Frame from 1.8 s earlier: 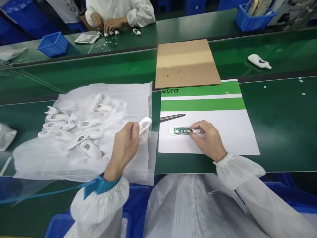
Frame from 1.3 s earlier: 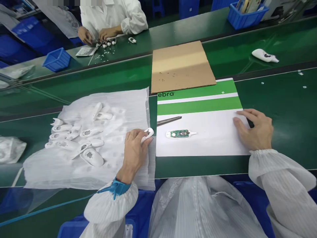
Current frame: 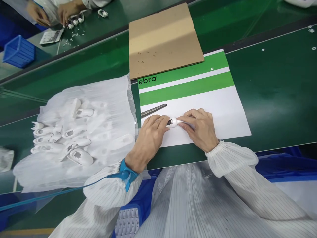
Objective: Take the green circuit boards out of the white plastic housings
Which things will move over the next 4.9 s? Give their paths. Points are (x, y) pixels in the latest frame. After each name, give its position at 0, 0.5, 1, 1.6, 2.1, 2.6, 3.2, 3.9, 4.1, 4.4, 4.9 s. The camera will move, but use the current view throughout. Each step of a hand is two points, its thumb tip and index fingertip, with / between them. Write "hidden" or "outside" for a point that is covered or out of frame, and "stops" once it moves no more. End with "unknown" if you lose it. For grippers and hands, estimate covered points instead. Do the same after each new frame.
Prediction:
white housing cover with window: (171, 122) (174, 123) (170, 122) (168, 121) (168, 124) (166, 124) (170, 123) (170, 122) (170, 122) (178, 134) (175, 131)
white housing with green circuit board: (173, 124) (175, 124) (171, 123) (170, 122) (170, 125) (168, 126) (172, 124) (173, 123) (173, 122) (180, 134) (178, 130)
left hand: (169, 127)/(172, 120) (172, 124)/(172, 124) (177, 125)/(174, 114) (167, 126)/(170, 117) (177, 126)/(174, 115) (178, 126)/(173, 115) (169, 126)/(170, 118) (169, 125)/(170, 119) (168, 123)/(169, 117) (176, 136)/(177, 128) (172, 124)/(167, 121)
right hand: (180, 123)/(178, 120) (178, 122)/(178, 120) (177, 121)/(169, 116) (177, 117)/(173, 116) (172, 122)/(168, 117) (171, 122)/(168, 117) (179, 118)/(173, 117) (180, 120)/(176, 117) (181, 118)/(178, 115) (196, 120)/(194, 118) (155, 106)/(170, 116)

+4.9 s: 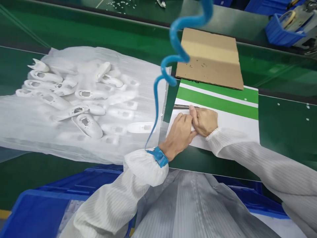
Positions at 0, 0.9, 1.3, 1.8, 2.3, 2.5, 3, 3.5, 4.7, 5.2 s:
white housing cover with window: (207, 136) (204, 128) (206, 128) (204, 130) (212, 128) (222, 136) (230, 151) (236, 146) (222, 136) (229, 135)
white housing with green circuit board: (207, 137) (204, 129) (206, 130) (204, 131) (212, 129) (221, 137) (229, 153) (234, 147) (221, 138) (228, 137)
left hand: (197, 129)/(195, 125) (201, 131)/(200, 127) (199, 131)/(199, 127) (202, 129)/(201, 124) (207, 118)/(202, 121) (206, 131)/(201, 127) (228, 158)/(225, 148) (215, 148)/(215, 141) (217, 128)/(215, 125) (219, 142)/(219, 134)
right hand: (191, 108)/(194, 121) (213, 122)/(203, 125) (204, 131)/(201, 125) (203, 131)/(201, 131) (201, 133)/(198, 130) (203, 138)/(205, 132) (212, 145)/(210, 140) (223, 146)/(225, 141) (210, 140)/(206, 132) (222, 138)/(214, 132)

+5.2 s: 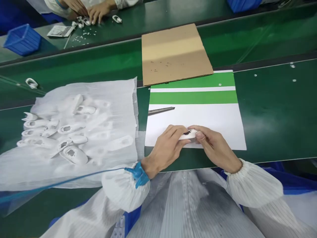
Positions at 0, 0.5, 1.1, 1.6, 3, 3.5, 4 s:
white housing cover with window: (188, 134) (193, 139) (228, 46) (255, 25) stops
white housing with green circuit board: (189, 136) (193, 141) (228, 47) (255, 28) stops
brown cardboard sheet: (175, 55) (175, 55) (175, 55) (175, 55) (194, 55) (190, 46) (170, 48)
left hand: (193, 139)/(193, 131) (190, 142)/(194, 136) (169, 140)/(163, 124) (171, 148)/(159, 135) (173, 31)/(169, 27) unknown
right hand: (196, 135)/(190, 129) (194, 137)/(186, 135) (231, 40)/(232, 46) (217, 96)/(229, 89) (218, 75)/(233, 69) (218, 68)/(227, 61) (204, 71)/(203, 67)

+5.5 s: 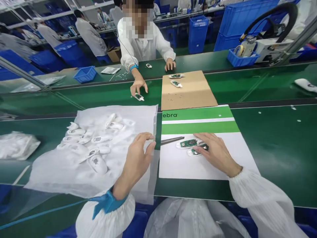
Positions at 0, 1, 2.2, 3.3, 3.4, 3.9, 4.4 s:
white housing with green circuit board: (198, 151) (186, 155) (192, 157) (190, 157) (189, 158) (191, 163) (189, 163)
white housing with green circuit board: (188, 143) (198, 145) (206, 142) stops
white housing cover with window: (98, 163) (103, 155) (191, 156) (189, 156) (188, 157) (191, 162) (189, 162)
left hand: (152, 141)/(153, 138) (115, 151)/(110, 155) (189, 158)/(193, 154) (188, 160)/(190, 151) (185, 161)/(187, 152) (188, 164)/(190, 160) (190, 164)/(191, 161)
right hand: (197, 145)/(196, 136) (198, 147)/(196, 142) (197, 159)/(195, 155) (197, 155)/(192, 148) (200, 157)/(194, 152) (195, 163)/(195, 162) (196, 162)/(195, 164)

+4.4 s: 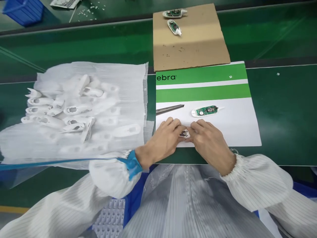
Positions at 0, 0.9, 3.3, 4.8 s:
white housing with green circuit board: (184, 135) (192, 139) outside outside
white housing with green circuit board: (206, 111) (206, 111) (186, 107) (188, 132)
white housing cover with window: (184, 134) (194, 136) outside outside
white housing with green circuit board: (174, 13) (174, 13) (176, 11) (187, 82)
white housing with green circuit board: (174, 27) (174, 27) (174, 28) (174, 94)
left hand: (185, 136)/(186, 132) (188, 145)/(183, 133) (178, 28)/(177, 22) (85, 131)/(84, 132)
right hand: (192, 133)/(190, 135) (193, 140)/(192, 138) (186, 116)/(185, 109) (196, 139)/(197, 130)

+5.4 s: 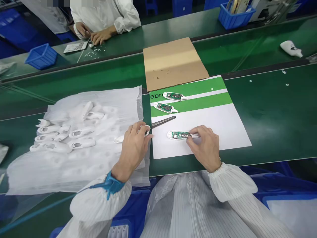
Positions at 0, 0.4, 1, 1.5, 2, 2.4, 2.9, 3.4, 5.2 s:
white housing with green circuit board: (180, 135) (180, 136) (188, 136) (188, 135) (183, 133) (184, 137) (184, 137) (186, 140) (228, 59)
white housing cover with window: (146, 130) (142, 131) (186, 135) (187, 134) (182, 131) (183, 136) (183, 136) (186, 139) (228, 58)
left hand: (151, 133)/(150, 129) (148, 134)/(144, 136) (184, 139)/(188, 134) (185, 138)/(187, 134) (189, 137)/(187, 129) (190, 138)/(188, 130) (181, 139)/(182, 131) (183, 141)/(184, 138) (173, 139)/(174, 129)
right hand: (192, 137)/(192, 136) (192, 134)/(192, 136) (192, 137)/(191, 134) (191, 136)/(189, 133) (187, 135)/(185, 128) (189, 136)/(185, 129) (195, 136)/(190, 132) (188, 138)/(189, 140) (224, 60)/(231, 57)

